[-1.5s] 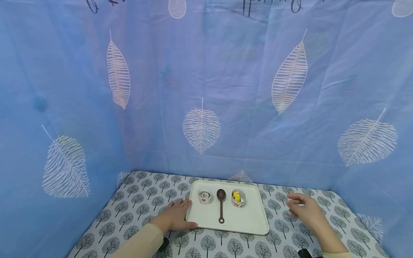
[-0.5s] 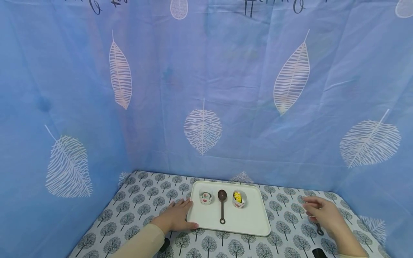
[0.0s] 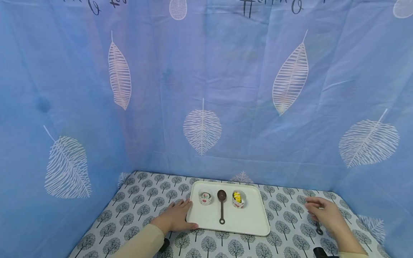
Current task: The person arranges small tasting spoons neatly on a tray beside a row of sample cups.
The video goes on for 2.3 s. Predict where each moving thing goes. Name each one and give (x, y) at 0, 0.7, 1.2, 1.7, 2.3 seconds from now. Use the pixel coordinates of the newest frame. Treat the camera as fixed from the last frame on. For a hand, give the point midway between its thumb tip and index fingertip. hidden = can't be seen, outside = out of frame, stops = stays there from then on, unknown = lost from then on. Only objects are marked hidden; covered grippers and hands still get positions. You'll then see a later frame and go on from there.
right hand: (310, 201) (317, 205) (320, 209) unknown

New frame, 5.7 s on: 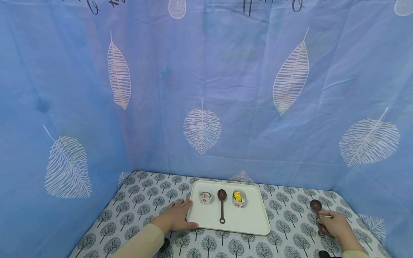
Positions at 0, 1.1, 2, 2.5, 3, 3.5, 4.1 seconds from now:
brown plastic tasting spoon: (318, 216) (320, 214) (315, 212) (312, 210) (308, 209) (303, 209) (296, 210)
right hand: (324, 217) (325, 214) (321, 212) (317, 211) (313, 209) (308, 209) (302, 210)

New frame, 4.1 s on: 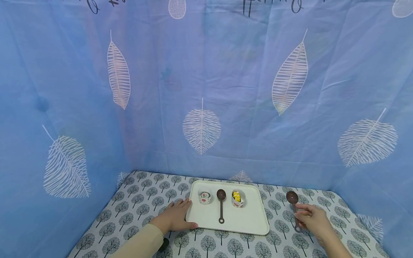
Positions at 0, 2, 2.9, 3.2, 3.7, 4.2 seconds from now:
brown plastic tasting spoon: (295, 210) (271, 209) (263, 207) (261, 207) (257, 207) (255, 207)
right hand: (301, 210) (277, 210) (268, 207) (266, 207) (263, 207) (261, 208)

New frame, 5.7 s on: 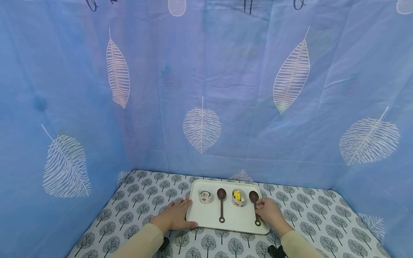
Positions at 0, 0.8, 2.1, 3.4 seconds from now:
right hand: (261, 208) (261, 207) (264, 209) (275, 213)

